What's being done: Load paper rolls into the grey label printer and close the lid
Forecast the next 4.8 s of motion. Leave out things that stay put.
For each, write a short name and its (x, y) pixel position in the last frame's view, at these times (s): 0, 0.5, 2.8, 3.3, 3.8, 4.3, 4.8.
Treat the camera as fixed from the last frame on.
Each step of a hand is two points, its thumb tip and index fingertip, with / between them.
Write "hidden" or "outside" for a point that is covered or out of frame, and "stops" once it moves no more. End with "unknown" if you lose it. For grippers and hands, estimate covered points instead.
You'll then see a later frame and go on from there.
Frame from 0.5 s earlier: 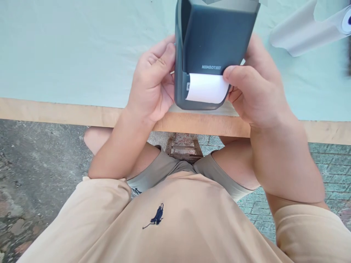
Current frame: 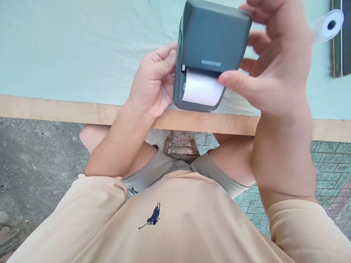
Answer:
paper roll with wide black core: (203, 88) (207, 63) (252, 83) stops
paper roll with narrow core: (327, 26) hidden outside (204, 53) (199, 56) (204, 59) (206, 59)
left hand: (182, 42)/(190, 56) (185, 43)/(188, 54) (193, 51)/(191, 49) (190, 54)/(187, 49) (191, 51)/(188, 52) (195, 81)/(187, 50) (198, 70)/(191, 49)
right hand: (217, 76)/(239, 4) (219, 32)/(206, 33) unknown

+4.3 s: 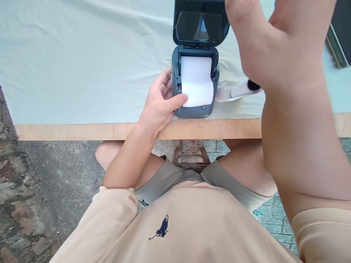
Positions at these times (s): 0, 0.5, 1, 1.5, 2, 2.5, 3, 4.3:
grey label printer: (195, 75) (195, 75) (195, 75) (196, 79) (196, 79) (200, 83) (197, 84) (194, 73)
paper roll with narrow core: (196, 75) (198, 75) (197, 75) (197, 97) (198, 97) (200, 103) (194, 106) (192, 76)
left hand: (189, 95)/(181, 70) (189, 87)/(184, 69) (194, 95)/(186, 69) (191, 93)/(185, 70) (197, 93)/(185, 72) (193, 92)/(187, 71) (185, 76)/(188, 72) (172, 67)/(178, 68)
right hand: outside (220, 9)/(202, 13) (223, 23)/(203, 24) (207, 68)/(196, 48) (210, 75)/(195, 50) (202, 82)/(191, 55) (202, 84)/(191, 52) (210, 54)/(200, 69)

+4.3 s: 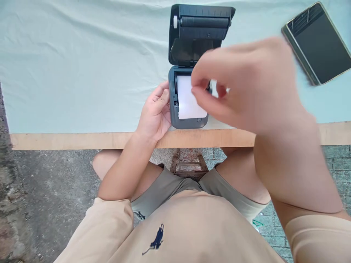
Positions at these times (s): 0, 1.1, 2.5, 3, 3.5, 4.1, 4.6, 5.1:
grey label printer: (190, 89) (191, 90) (191, 89) (191, 90) (191, 90) (192, 96) stops
paper roll with wide black core: (224, 109) (224, 109) (250, 94) (193, 95) (190, 98) (194, 112) stops
paper roll with narrow core: (188, 91) (306, 9) (273, 70) stops
left hand: (170, 85)/(175, 85) (180, 97)/(179, 84) (181, 95)/(183, 83) (183, 97)/(181, 83) (180, 99)/(179, 85) (187, 106)/(181, 86) (182, 92)/(184, 86) (170, 84)/(180, 87)
right hand: (202, 77)/(194, 87) (276, 48)/(291, 24) (240, 106)/(257, 92) (198, 94)/(187, 84) (192, 107)/(193, 110) (212, 70)/(211, 46) (191, 97)/(198, 64) (191, 95)/(197, 69)

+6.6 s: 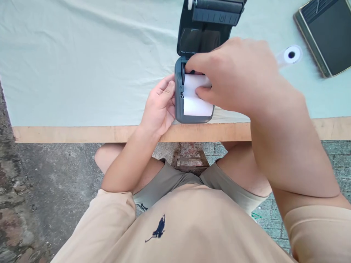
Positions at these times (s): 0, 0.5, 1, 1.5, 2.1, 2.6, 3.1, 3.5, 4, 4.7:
paper roll with wide black core: (196, 89) (269, 78) (236, 101) stops
paper roll with narrow core: (288, 56) (288, 56) (288, 56) (349, 41) (194, 85) (194, 80) (197, 84) (196, 85) (196, 83) (198, 105)
left hand: (173, 78)/(183, 76) (177, 78)/(181, 76) (181, 81)/(183, 76) (181, 82)/(182, 76) (179, 84)/(180, 75) (179, 85)/(180, 75) (189, 104)/(180, 76) (187, 104)/(182, 74) (189, 114)/(183, 73) (189, 105)/(186, 74)
right hand: (209, 85)/(197, 80) (258, 95)/(253, 67) (277, 73)/(326, 24) (324, 66)/(320, 35) (198, 85)/(189, 84) (197, 86)/(195, 85) (237, 14)/outside (209, 41)/(197, 30) (209, 47)/(196, 32) (199, 86)/(190, 62)

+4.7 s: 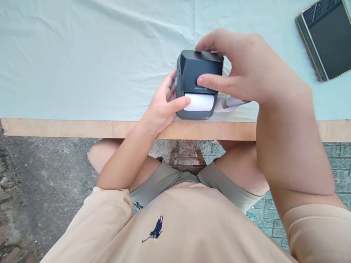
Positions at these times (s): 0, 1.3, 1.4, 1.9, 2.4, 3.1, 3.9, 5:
paper roll with wide black core: (233, 102) (233, 102) (233, 102) (233, 102) (233, 102) (250, 105) (205, 82) (197, 86)
paper roll with narrow core: (199, 102) (199, 80) (199, 80) (200, 88) (226, 79) (276, 61) stops
left hand: (191, 101)/(188, 71) (174, 72)/(179, 70) (175, 72)/(180, 70) (178, 72)/(186, 75) (188, 79)/(187, 72) (193, 77)/(190, 71) (186, 77)/(186, 72) (197, 99)/(188, 72)
right hand: (201, 83)/(193, 57) (211, 55)/(203, 58) (211, 81)/(201, 75) (211, 88)/(202, 80) unknown

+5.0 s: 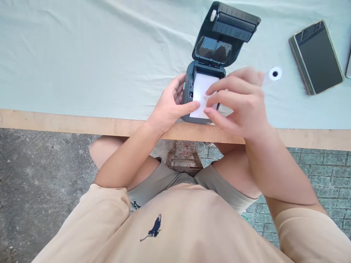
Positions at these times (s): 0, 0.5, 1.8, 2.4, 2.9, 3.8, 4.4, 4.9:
grey label printer: (205, 85) (206, 92) (205, 88) (202, 87) (204, 86) (206, 83) (204, 86) (206, 90)
paper roll with wide black core: (204, 91) (204, 111) (207, 90) (206, 92) (253, 105) (242, 108) stops
paper roll with narrow core: (273, 75) (273, 75) (273, 75) (273, 75) (273, 75) (212, 101) (203, 88) (204, 103)
left hand: (203, 102)/(195, 77) (203, 105)/(196, 80) (183, 77)/(192, 78) (190, 81)/(195, 77) (190, 81)/(197, 82) (198, 83)/(198, 78) (198, 90)/(195, 78) (199, 100)/(195, 78)
right hand: (206, 102)/(211, 104) (221, 78)/(216, 75) (224, 85)/(215, 86) (216, 93)/(220, 90) (246, 115)/(251, 105) (224, 108)/(216, 95) (203, 97)/(204, 107) (235, 56)/(218, 45)

